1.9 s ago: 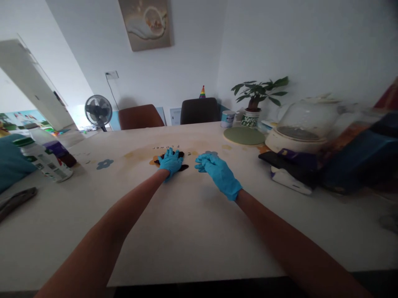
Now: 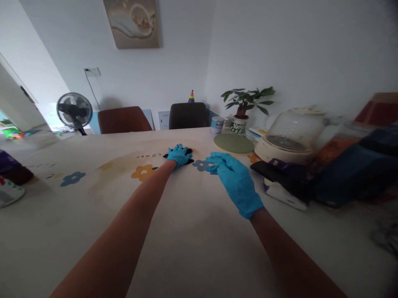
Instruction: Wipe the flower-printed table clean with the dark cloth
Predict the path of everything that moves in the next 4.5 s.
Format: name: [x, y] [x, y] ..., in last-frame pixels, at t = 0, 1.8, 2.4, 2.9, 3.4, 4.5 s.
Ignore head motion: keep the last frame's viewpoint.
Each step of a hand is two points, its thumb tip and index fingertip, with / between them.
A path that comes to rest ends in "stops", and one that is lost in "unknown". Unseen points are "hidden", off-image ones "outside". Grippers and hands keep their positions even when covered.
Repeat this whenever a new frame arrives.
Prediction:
dark cloth: [184, 155] [125, 163] [172, 194] [150, 162] [155, 153] [182, 187]
left hand: [191, 155]/[187, 149] [135, 162]/[134, 159] [191, 212]/[187, 186] [157, 158]/[153, 153] [168, 150]/[161, 145] [189, 197]/[191, 180]
right hand: [214, 160]/[208, 155] [206, 167]/[200, 162] [207, 168]/[200, 160] [214, 164]/[207, 159] [212, 165]/[206, 159] [203, 175]/[197, 166]

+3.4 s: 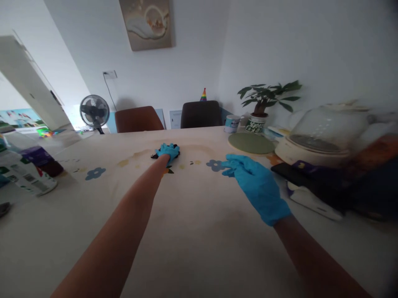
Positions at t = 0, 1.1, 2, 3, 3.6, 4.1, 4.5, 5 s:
dark cloth: [168, 152] [195, 188] [177, 161] [198, 182] [167, 167] [175, 158] [202, 174] [178, 164]
left hand: [180, 149]/[173, 145] [203, 198]/[205, 181] [178, 159]/[183, 155] [203, 193]/[207, 180] [178, 170]/[173, 160] [181, 161]/[180, 154] [218, 181]/[210, 166] [179, 167]/[181, 162]
right hand: [230, 166]/[223, 160] [218, 176]/[211, 166] [210, 190]/[211, 177] unknown

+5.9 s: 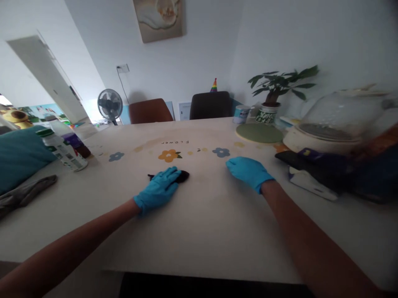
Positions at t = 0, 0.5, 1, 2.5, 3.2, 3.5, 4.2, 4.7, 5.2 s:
dark cloth: [177, 176] [203, 160] [204, 178] [219, 193] [186, 161] [134, 157] [198, 164] [177, 161] [167, 167]
left hand: [175, 184]/[178, 172] [203, 163]/[208, 158] [199, 175]/[210, 175] [217, 192]/[224, 191] [184, 162]/[187, 157] [132, 158]/[134, 159] [200, 167]/[203, 159] [174, 162]/[184, 159] [159, 172]/[166, 167]
right hand: [230, 165]/[228, 168] [230, 164]/[228, 170] [227, 162]/[226, 166] [245, 153]/[240, 157] [243, 154]/[239, 160] [239, 154]/[237, 160] [234, 157]/[232, 162] [233, 158]/[231, 161] [231, 158]/[229, 163]

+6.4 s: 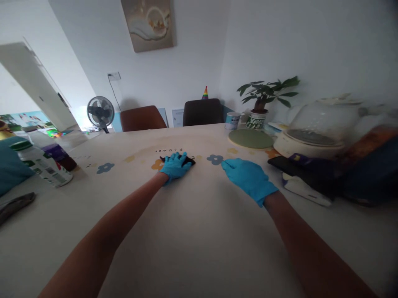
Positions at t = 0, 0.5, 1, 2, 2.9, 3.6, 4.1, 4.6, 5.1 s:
dark cloth: [183, 161] [212, 171] [155, 175] [193, 214] [121, 175] [124, 154] [135, 171] [152, 197] [109, 170]
left hand: [190, 163]/[185, 154] [223, 179]/[217, 167] [161, 178]/[155, 169] [209, 235]/[204, 206] [121, 177]/[116, 168] [133, 154]/[124, 153] unknown

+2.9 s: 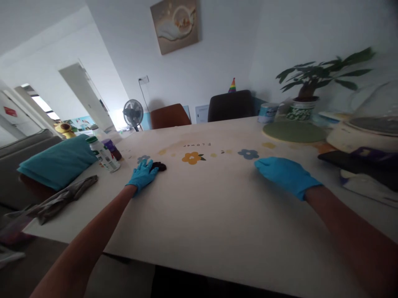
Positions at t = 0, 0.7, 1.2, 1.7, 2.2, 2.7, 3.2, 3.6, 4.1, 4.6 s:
dark cloth: [155, 167] [156, 149] [167, 164] [184, 188] [145, 162] [146, 169] [147, 176] [148, 184] [116, 186] [131, 188]
left hand: [156, 168]/[151, 161] [164, 149]/[156, 148] unknown

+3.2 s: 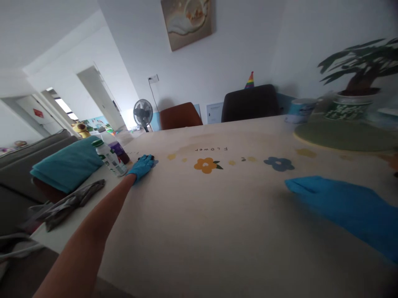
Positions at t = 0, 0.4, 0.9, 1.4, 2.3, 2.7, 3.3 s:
dark cloth: [155, 184] [156, 193] [122, 194] [137, 198] [274, 186] [227, 189] [199, 188]

